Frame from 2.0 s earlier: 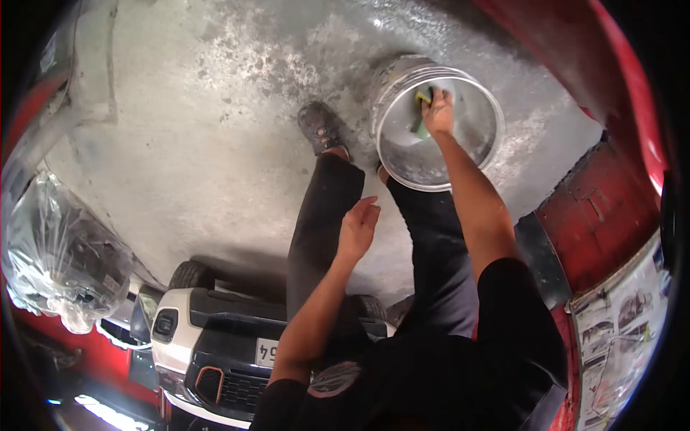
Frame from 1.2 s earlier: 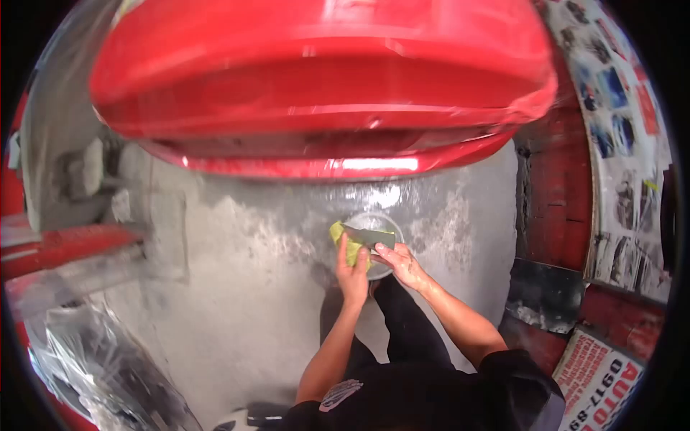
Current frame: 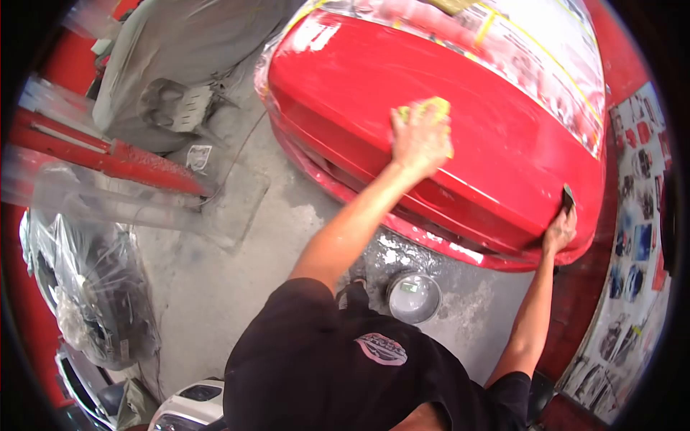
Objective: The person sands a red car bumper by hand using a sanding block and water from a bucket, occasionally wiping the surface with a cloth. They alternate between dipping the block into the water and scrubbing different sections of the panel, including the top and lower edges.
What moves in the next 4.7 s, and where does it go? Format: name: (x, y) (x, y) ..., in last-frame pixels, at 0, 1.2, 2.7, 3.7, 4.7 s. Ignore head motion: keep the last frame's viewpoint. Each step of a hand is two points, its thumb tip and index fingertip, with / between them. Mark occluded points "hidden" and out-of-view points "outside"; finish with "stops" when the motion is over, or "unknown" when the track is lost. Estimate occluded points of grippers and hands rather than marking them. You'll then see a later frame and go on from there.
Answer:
yellow cloth: (429, 116) (554, 183) (596, 219) (394, 34) (280, 54)
dark green sanding block: (567, 198) (572, 203) (573, 212) (562, 198) (564, 200)
left hand: (448, 135)/(446, 114) (558, 193)/(559, 179) (594, 221)/(598, 224) (407, 39)/(409, 29) (296, 49)/(283, 47)
right hand: (563, 207)/(571, 200) (570, 213)/(575, 208) (564, 223)/(574, 216) (559, 221)/(564, 202) (559, 220)/(564, 203)

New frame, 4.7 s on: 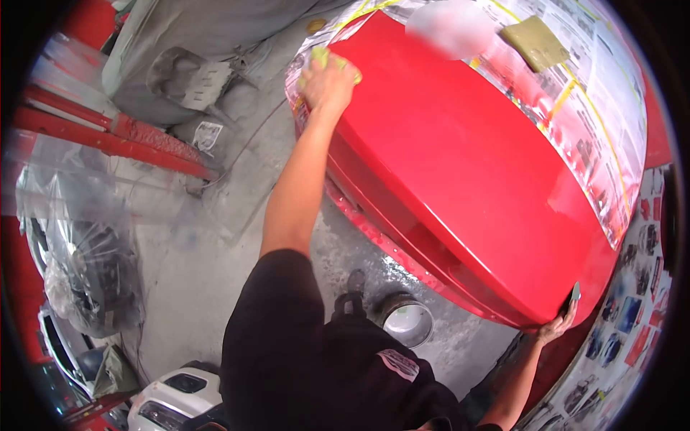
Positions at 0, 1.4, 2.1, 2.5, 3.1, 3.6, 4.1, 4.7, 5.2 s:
yellow cloth: (327, 65) (575, 326) (461, 279) (321, 143) (340, 183) (382, 233) (392, 235) (435, 282) (491, 316)
dark green sanding block: (574, 295) (444, 410) (467, 400) (459, 388) (473, 349) (465, 358) (466, 372) (509, 380) (518, 388)
left hand: (348, 64)/(330, 54) (563, 333)/(573, 334) (469, 293)/(483, 285) (325, 140)/(313, 127) (330, 181)/(325, 169) (390, 235)/(382, 220) (407, 247)/(401, 227) (451, 286)/(447, 269) (507, 323)/(497, 310)
right hand: (563, 312)/(573, 297) (442, 413)/(437, 408) (466, 404)/(465, 400) (461, 393)/(463, 389) (473, 360)/(476, 353) (469, 369)/(468, 361) (471, 382)/(471, 373) (513, 387)/(511, 378) (520, 395)/(518, 386)

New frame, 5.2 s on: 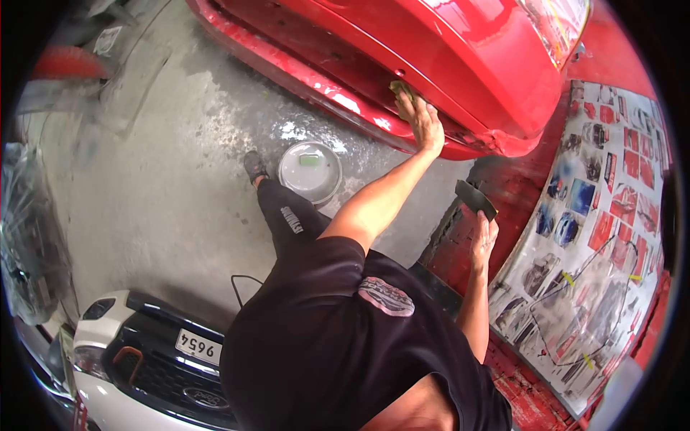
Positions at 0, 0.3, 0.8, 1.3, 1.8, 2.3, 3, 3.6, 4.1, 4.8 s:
yellow cloth: (402, 91) (347, 67) (286, 32) (231, 12) (337, 79) (445, 123) (346, 105) (301, 188) (306, 157) (300, 161)
dark green sanding block: (475, 199) (470, 187) (425, 211) (404, 195) (418, 227) (435, 260) (414, 239) (326, 193) (316, 169) (326, 157)
left hand: (428, 103)/(409, 81) (371, 66)/(346, 56) (297, 24)/(280, 14) outside (313, 59)/(323, 60) (437, 104)/(450, 99) (352, 91)/(361, 91) (305, 182)/(312, 174) (302, 166)/(314, 164) (314, 152)/(320, 141)
right hand: (483, 209)/(474, 199) (478, 198)/(468, 193) (434, 216)/(430, 213) (413, 195)/(418, 196) (430, 228)/(423, 232) (442, 264)/(434, 260) (418, 242)/(411, 238) (328, 196)/(332, 186) (313, 169)/(321, 164) (328, 160)/(328, 153)

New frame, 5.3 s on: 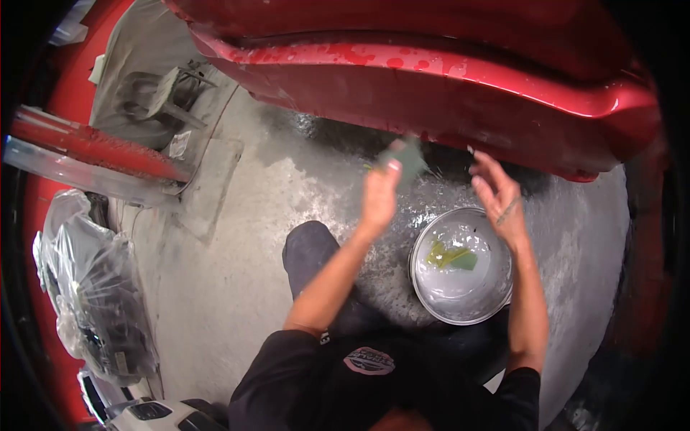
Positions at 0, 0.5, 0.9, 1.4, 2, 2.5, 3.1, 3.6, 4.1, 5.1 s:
dark green sanding block: (403, 162) (423, 68) (404, 58) (289, 61) (239, 59) (213, 43) (210, 42) (221, 49) (234, 57) (258, 53)
left hand: (398, 156)/(404, 153) (430, 71)/(423, 50) (416, 66)/(412, 53) (292, 59)/(294, 49) (244, 62)/(243, 50) (218, 39)/(211, 33) (220, 37)/(212, 30) (215, 34)/(205, 29) (256, 51)/(257, 46) (273, 56)/(273, 50)
right hand: (476, 178)/(474, 159) (496, 63)/(494, 52) (494, 59)/(496, 51) (493, 60)/(491, 48) (509, 69)/(506, 57) (516, 72)/(514, 61) (510, 69)/(509, 55) (507, 67)/(507, 55) (507, 64)/(506, 54) (499, 64)/(497, 53)

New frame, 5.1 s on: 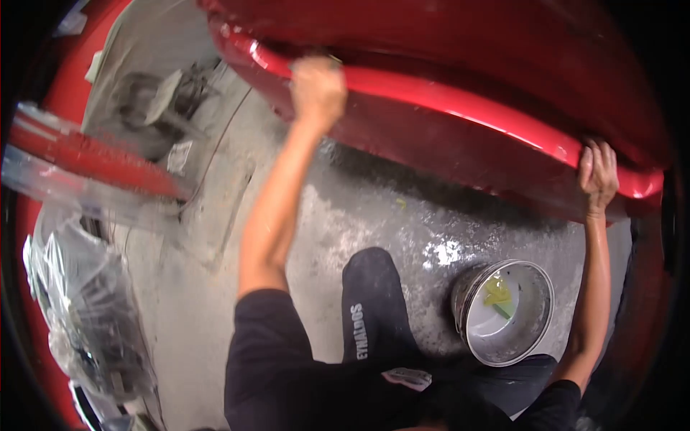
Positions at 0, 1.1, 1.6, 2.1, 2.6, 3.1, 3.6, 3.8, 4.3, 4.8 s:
dark green sanding block: (321, 69) (549, 138) (531, 131) (467, 105) (464, 106) (529, 139) (586, 164) (639, 185) (370, 94) (349, 94)
left hand: (344, 78)/(341, 68) (554, 144)/(550, 131) (548, 144)/(545, 132) (486, 106)/(477, 97) (492, 113)/(486, 98) (552, 153)/(552, 128) (598, 182)/(604, 159) (642, 200)/(645, 171) (396, 87)/(368, 71) (366, 77)/(327, 70)
right hand: (589, 148)/(587, 134) (620, 173)/(625, 156) (621, 172)/(625, 159) (622, 175)/(626, 159) (620, 179)/(624, 161) (640, 196)/(648, 185) (646, 202)/(657, 186) (650, 208)/(659, 190) (637, 188)/(648, 174) (543, 153)/(548, 118)

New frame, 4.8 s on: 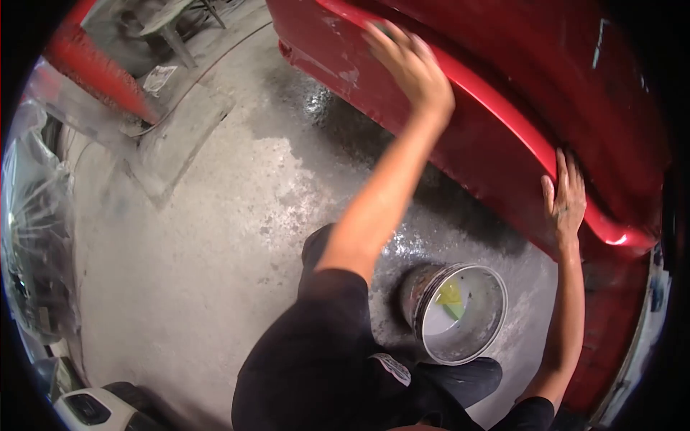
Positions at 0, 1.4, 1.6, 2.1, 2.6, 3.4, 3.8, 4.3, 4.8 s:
dark green sanding block: (401, 48) (413, 130) (331, 79) hidden hidden (308, 64) (337, 84) (355, 105) hidden
left hand: (426, 41)/(390, 19) (405, 112)/(379, 104) (333, 69)/(318, 64) (299, 54)/(288, 49) (296, 56)/(291, 52) (301, 60)/(292, 51) (332, 77)/(315, 72) (349, 96)/(342, 98) (391, 124)/(387, 124)
right hand: (546, 172)/(560, 146) (544, 171)/(555, 145) (544, 170)/(555, 145) (516, 147)/(524, 113) (514, 145)/(524, 112) (511, 146)/(525, 114) (513, 147)/(527, 115) (510, 144)/(523, 111) (509, 144)/(518, 112)

